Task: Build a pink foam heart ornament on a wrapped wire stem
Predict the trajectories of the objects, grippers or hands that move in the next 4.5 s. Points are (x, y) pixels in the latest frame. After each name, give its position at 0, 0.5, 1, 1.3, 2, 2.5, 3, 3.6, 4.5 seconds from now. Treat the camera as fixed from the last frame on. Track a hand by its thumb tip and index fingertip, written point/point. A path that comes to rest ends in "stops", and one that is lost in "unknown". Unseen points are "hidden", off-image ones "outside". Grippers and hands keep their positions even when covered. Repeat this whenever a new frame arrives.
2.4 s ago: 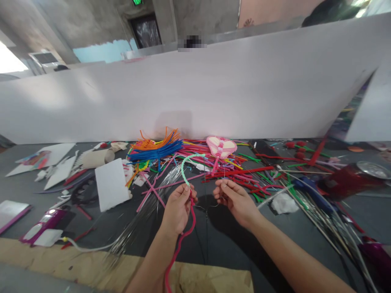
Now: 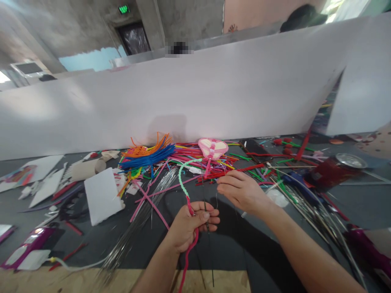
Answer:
wire heart frame with mint green wrapping: (188, 190) (180, 190) (185, 190) (185, 187) (216, 201) (214, 198) (206, 201) (196, 196) (190, 194)
hot pink pipe cleaner: (191, 246) (192, 242) (193, 239) (182, 238) (212, 248) (214, 254) (210, 259) (195, 248) (202, 242)
left hand: (213, 213)/(212, 210) (207, 206)/(206, 203) (206, 204)/(206, 199) (194, 196)/(197, 194) (222, 219)/(225, 220) (220, 217)/(227, 226) (220, 217)/(225, 227) (201, 208)/(202, 214) (196, 197)/(199, 201)
right hand: (222, 189)/(217, 192) (227, 175)/(223, 170) (209, 191)/(209, 198) (216, 182)/(212, 193) (219, 198)/(217, 201) (217, 204)/(221, 213) (212, 207)/(216, 216) (227, 173)/(219, 174) (211, 195)/(210, 191)

